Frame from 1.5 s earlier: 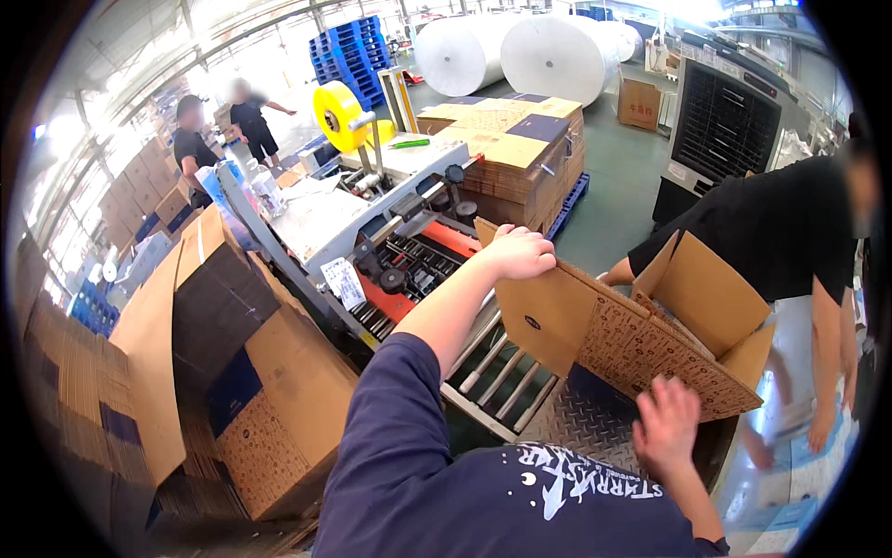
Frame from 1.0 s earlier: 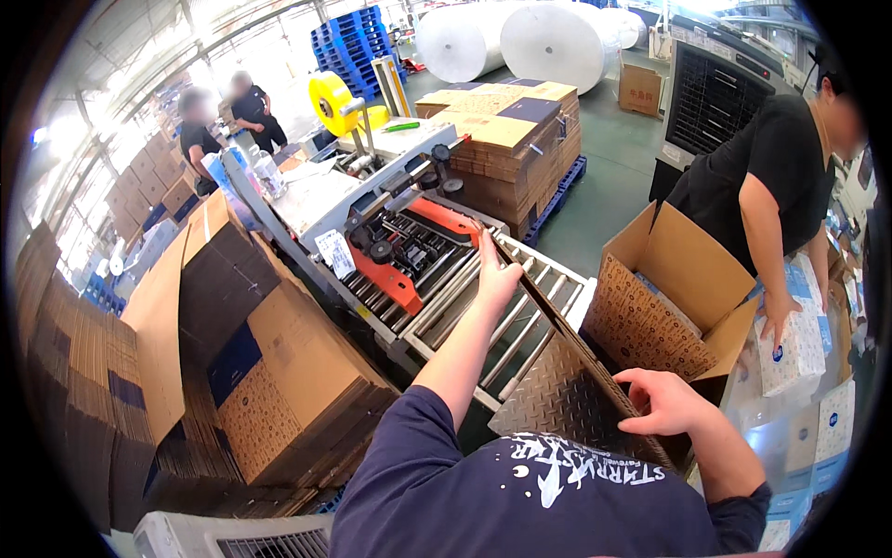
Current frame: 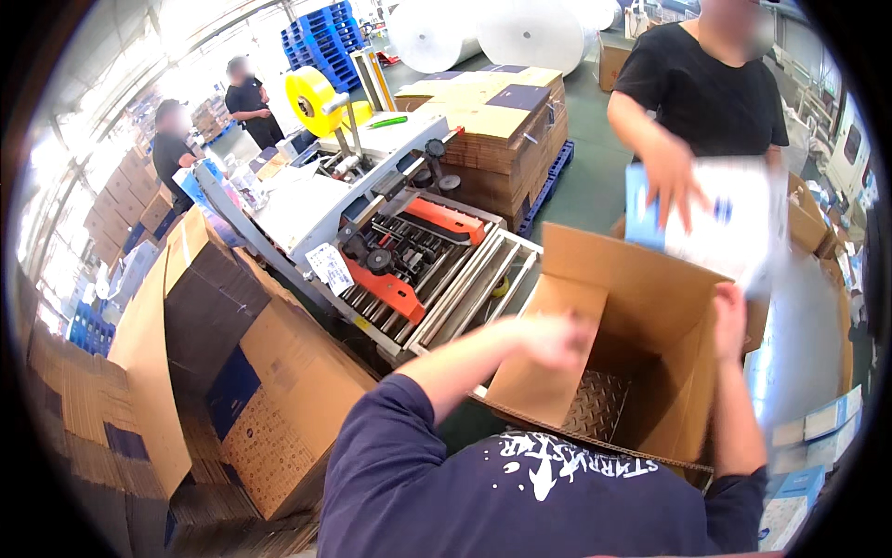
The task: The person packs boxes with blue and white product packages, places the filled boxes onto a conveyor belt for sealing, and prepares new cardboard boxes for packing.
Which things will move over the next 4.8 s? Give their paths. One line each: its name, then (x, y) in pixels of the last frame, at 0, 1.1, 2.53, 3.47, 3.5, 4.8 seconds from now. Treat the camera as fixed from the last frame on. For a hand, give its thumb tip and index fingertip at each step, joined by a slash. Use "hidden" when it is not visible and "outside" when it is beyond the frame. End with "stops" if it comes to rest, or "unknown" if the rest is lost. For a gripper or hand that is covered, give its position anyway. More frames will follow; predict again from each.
brown and navy printed cardboard box: (613, 356) (649, 382) (583, 370) (602, 373) (600, 372) (592, 372)
bunch of blue and white packages: hidden hidden hidden (829, 421) (829, 420) (776, 441)
left hand: (571, 365)/(590, 321) (554, 351)/(564, 348) (523, 354)/(528, 342) (558, 410)/(553, 351) (555, 409)/(553, 352) (769, 430)/(766, 404)
right hand: (716, 304)/(717, 292) (729, 407)/(735, 388) (635, 433)/(669, 414) (816, 392)/(830, 389) (815, 394)/(829, 391) (783, 484)/(808, 465)

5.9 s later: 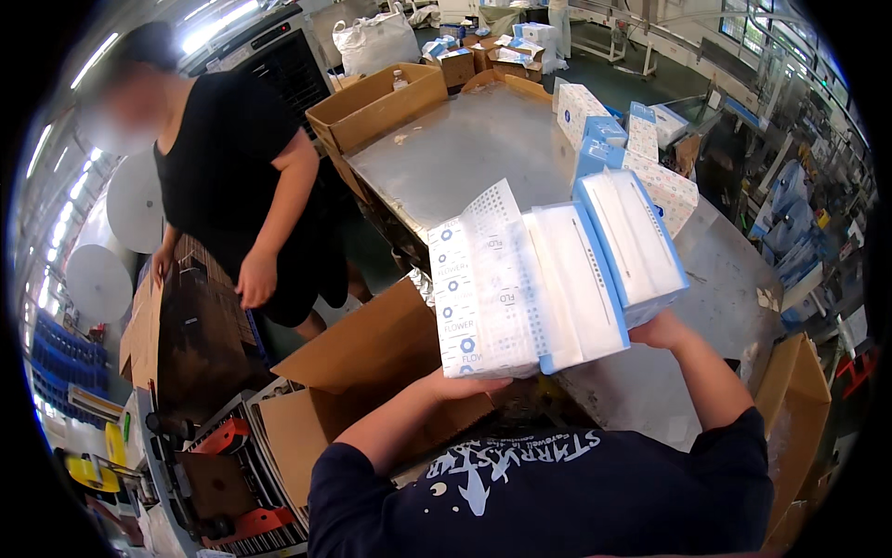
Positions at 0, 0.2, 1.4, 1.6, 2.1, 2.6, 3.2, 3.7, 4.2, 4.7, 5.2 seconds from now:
bunch of blue and white packages: (555, 279) (524, 246) (407, 425) (420, 420) (435, 387) stops
bunch of blue and white packages: hidden hidden hidden hidden hidden hidden hidden (591, 220) (589, 191) (593, 199) (576, 238)
small clear plastic piece: hidden hidden (708, 378) (701, 372) (460, 401) (439, 407) hidden hidden hidden hidden hidden
left hand: (503, 386)/(514, 356) (451, 386)/(457, 343) (425, 414)/(419, 396) (456, 431)/(461, 420) (433, 455)/(420, 451) (423, 458)/(418, 453) (405, 416)/(406, 411) (439, 372)/(437, 367) (429, 380)/(430, 376) (435, 377)/(427, 380) (458, 358)/(457, 352)
right hand: (617, 338)/(613, 300) (601, 332)/(599, 292) (723, 379)/(732, 368) (699, 379)/(709, 360) (492, 392)/(485, 387) (452, 400)/(453, 398) (434, 410)/(426, 401) (512, 329)/(504, 323) (597, 189)/(599, 156) (598, 192)/(604, 183) (560, 185)/(559, 165)

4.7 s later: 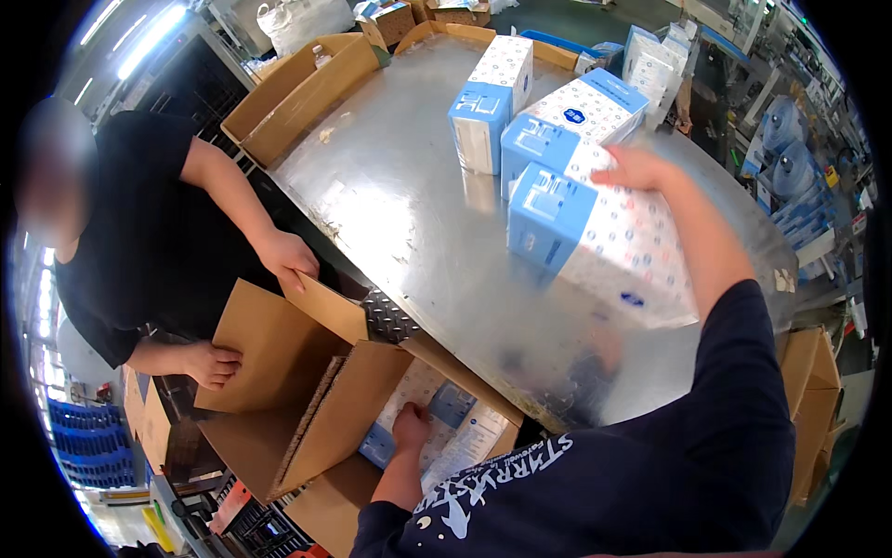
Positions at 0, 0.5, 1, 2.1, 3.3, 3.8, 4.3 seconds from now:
brown and navy printed cardboard box: (390, 432) (390, 432) (390, 432) (390, 432) (402, 442) (364, 480) (356, 504)
bunch of blue and white packages: (592, 202) (568, 246) (603, 302) (590, 326) (379, 553) (356, 554) (356, 554)
left hand: (427, 409)/(419, 412) (446, 412)/(443, 402) (508, 391)/(486, 358) (523, 420)/(460, 336) (403, 549)/(383, 515) (320, 557)/(315, 545) outside/(396, 546)
right hand: (593, 178)/(595, 158) (535, 165)/(530, 136) (639, 295)/(620, 275) (631, 244)/(608, 241) (512, 387)/(510, 362) (448, 421)/(445, 396) (413, 491)/(385, 482)

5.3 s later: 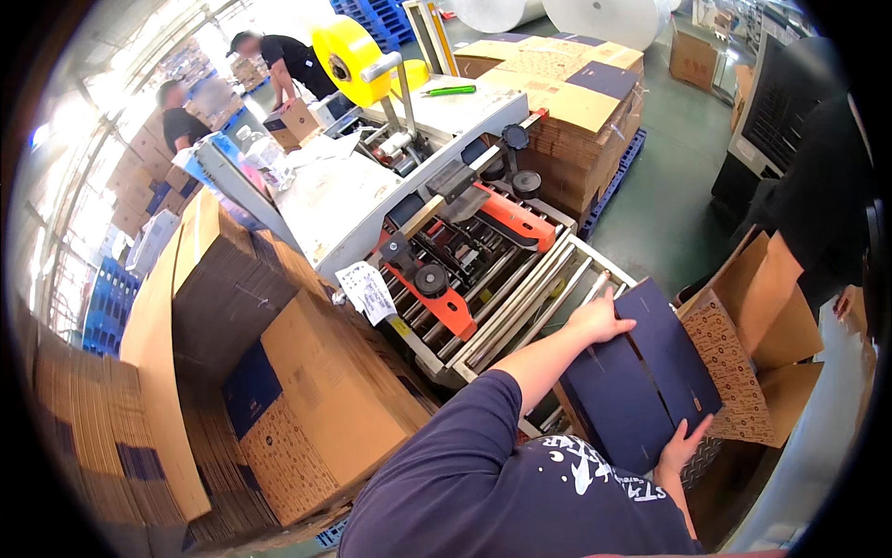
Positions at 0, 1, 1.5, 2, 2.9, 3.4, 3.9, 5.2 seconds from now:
brown and navy printed cardboard box: (638, 374) (461, 213) (426, 241) (426, 241) hidden hidden hidden hidden
brown and navy printed cardboard box: (314, 405) (314, 405) (314, 405) (314, 405) (308, 411) (310, 408) (302, 454) (707, 486)
left hand: (631, 326)/(607, 293) (507, 273)/(496, 243) (393, 461)/(374, 422) (385, 450)/(375, 424) (406, 457)/(398, 437) (378, 457)/(367, 426) (344, 519)/(358, 496) (694, 417)/(719, 344)
right hand: (688, 422)/(708, 413) (519, 239)/(533, 223) (526, 419)/(532, 419) (558, 392)/(560, 382) unknown

